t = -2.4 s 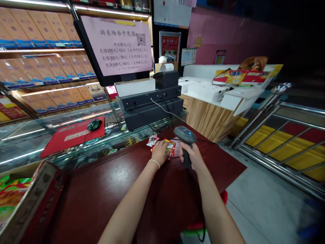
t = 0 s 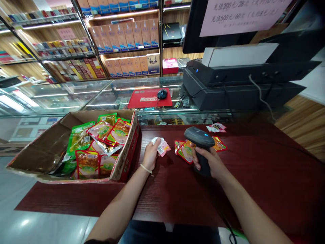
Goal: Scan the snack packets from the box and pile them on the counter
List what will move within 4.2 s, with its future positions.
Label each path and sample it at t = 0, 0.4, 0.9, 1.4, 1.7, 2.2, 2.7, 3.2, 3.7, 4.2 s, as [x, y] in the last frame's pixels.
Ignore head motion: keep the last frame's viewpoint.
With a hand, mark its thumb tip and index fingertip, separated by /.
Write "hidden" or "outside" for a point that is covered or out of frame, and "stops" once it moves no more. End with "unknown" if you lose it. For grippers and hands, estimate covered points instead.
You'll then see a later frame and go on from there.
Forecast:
dark handheld barcode scanner: [200, 143] [201, 142] [189, 150] [202, 144] [200, 146] [205, 142] [227, 134] [226, 133] [211, 138] [209, 138]
small white and pink packet: [162, 146] [161, 138] [158, 136] [161, 130] [105, 112] hidden hidden hidden hidden hidden
red snack packet: [186, 152] [186, 152] [186, 152] [186, 152] [186, 152] [186, 152] [193, 146] [183, 140] [166, 137] [163, 137]
left hand: [161, 139]/[162, 141] [160, 139]/[160, 137] [156, 137]/[156, 135] [159, 131]/[160, 125] [108, 112]/[111, 105] [121, 123]/[126, 116] [193, 150]/[188, 141] [181, 138]/[180, 137] [167, 136]/[167, 130] [168, 142]/[173, 134]
right hand: [195, 148]/[192, 148] [194, 146]/[197, 151] [183, 159]/[189, 161] [195, 152]/[198, 160] [193, 153]/[196, 162] [198, 147]/[202, 157] [221, 137]/[222, 145] [219, 138]/[219, 145] [205, 143]/[209, 150] [204, 143]/[208, 150]

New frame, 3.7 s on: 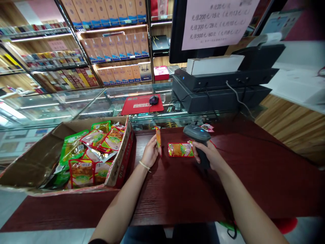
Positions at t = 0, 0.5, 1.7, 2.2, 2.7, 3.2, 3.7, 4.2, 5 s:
dark handheld barcode scanner: [198, 138] [196, 138] [188, 146] [195, 140] [187, 140] [200, 136] [209, 133] [202, 137] [198, 139]
red snack packet: [158, 140] [155, 140] [155, 136] [151, 129] hidden hidden hidden hidden hidden
red snack packet: [180, 150] [180, 150] [180, 150] [180, 150] [180, 150] [180, 150] [182, 148] [164, 134] [156, 135]
left hand: [160, 139]/[160, 134] [160, 145]/[164, 136] [160, 140]/[159, 138] [152, 132]/[152, 128] [90, 133]/[87, 123] [162, 139]/[163, 133] [181, 153]/[179, 142] [164, 139]/[161, 136] [154, 134]/[160, 133]
right hand: [193, 142]/[196, 148] [192, 143]/[196, 149] [184, 154]/[188, 156] [189, 146]/[194, 156] [182, 145]/[185, 151] [196, 139]/[200, 146] [205, 137]/[208, 145] [197, 141]/[201, 149] [194, 143]/[198, 150]

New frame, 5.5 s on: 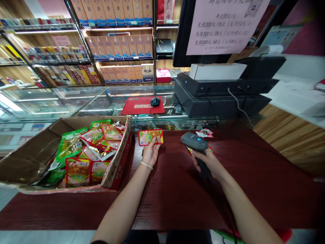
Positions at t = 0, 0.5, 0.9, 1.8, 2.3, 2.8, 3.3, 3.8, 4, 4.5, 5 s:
dark handheld barcode scanner: [196, 146] [187, 152] [194, 147] [191, 141] [229, 139] [240, 139] [217, 143] [193, 137] [192, 142] [191, 144] [189, 147]
red snack packet: [151, 138] [150, 137] [152, 132] [120, 139] [97, 145] stops
red snack packet: [190, 150] [190, 150] [190, 150] [190, 150] [190, 150] [204, 148] [180, 142] [153, 141] [159, 140] stops
left hand: [156, 138]/[153, 135] [154, 138]/[152, 134] [156, 134]/[153, 131] [104, 132]/[104, 123] [186, 145]/[186, 140] [203, 152]/[198, 143] [178, 143]/[177, 142] [154, 138]/[159, 137] [152, 136]/[165, 136] [164, 142]/[163, 139] [164, 142]/[163, 139]
right hand: [191, 151]/[195, 158] [184, 160]/[189, 161] [190, 154]/[194, 159] [185, 148]/[189, 152] [225, 143]/[225, 149] [233, 141]/[233, 151] [212, 146]/[213, 151] [190, 142]/[192, 146] [188, 145]/[191, 151] [187, 149]/[190, 153] [185, 153]/[188, 156]

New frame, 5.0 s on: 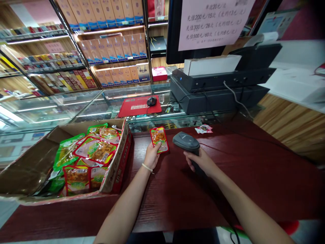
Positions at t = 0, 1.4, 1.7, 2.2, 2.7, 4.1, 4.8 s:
dark handheld barcode scanner: [187, 145] [192, 138] [224, 132] [252, 132] [244, 133] [180, 149] [186, 142]
red snack packet: [159, 140] [105, 140] [105, 140] hidden hidden hidden hidden
small white and pink packet: [201, 129] [201, 129] [201, 129] [209, 130] [198, 138] [156, 140] [156, 140]
left hand: [162, 142]/[162, 139] [135, 142]/[140, 134] [181, 140]/[184, 135] [211, 135]/[214, 129] [192, 141]/[196, 139] [152, 143]/[152, 140] [153, 143]/[152, 142]
right hand: [183, 152]/[187, 154] [187, 144]/[191, 152] [219, 136]/[220, 140] [243, 135]/[243, 143] [235, 138]/[236, 145] [176, 158]/[177, 152] [181, 148]/[185, 151]

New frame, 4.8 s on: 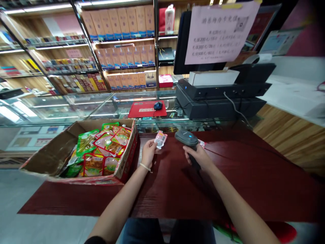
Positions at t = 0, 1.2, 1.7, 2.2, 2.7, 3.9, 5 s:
dark handheld barcode scanner: [187, 142] [201, 138] [232, 141] [228, 141] [205, 135] [180, 147] [168, 138]
small white and pink packet: [160, 140] [120, 134] stops
small white and pink packet: [202, 143] [202, 143] [201, 141] [203, 143] [171, 142] [157, 144] [109, 120]
left hand: [159, 141]/[157, 140] [154, 140]/[157, 136] [197, 145]/[200, 141] [200, 147]/[198, 145] [168, 141]/[167, 143] [158, 146]/[156, 143] [105, 122]/[106, 116]
right hand: [183, 146]/[187, 150] [194, 143]/[195, 146] [224, 142]/[225, 149] [221, 143]/[221, 149] [199, 139]/[200, 142] [176, 154]/[178, 152] [161, 144]/[167, 148]

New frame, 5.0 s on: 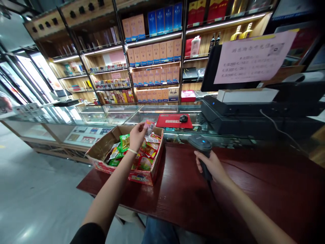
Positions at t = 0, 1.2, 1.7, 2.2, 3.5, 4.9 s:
dark handheld barcode scanner: [201, 147] [211, 155] [207, 157] [203, 148] [222, 148] [217, 159]
red snack packet: hidden hidden hidden hidden [159, 126] [184, 145]
small white and pink packet: [149, 126] [152, 134] stops
left hand: [148, 127]/[147, 123] [182, 155]/[184, 155] [179, 158]/[181, 155] [175, 148]/[180, 146] [153, 123]/[150, 119] [184, 149]/[179, 144]
right hand: [195, 151]/[199, 157] [204, 157]/[204, 158] [201, 161]/[201, 162] [197, 154]/[196, 153] [216, 151]/[213, 151] [213, 164]/[216, 167]

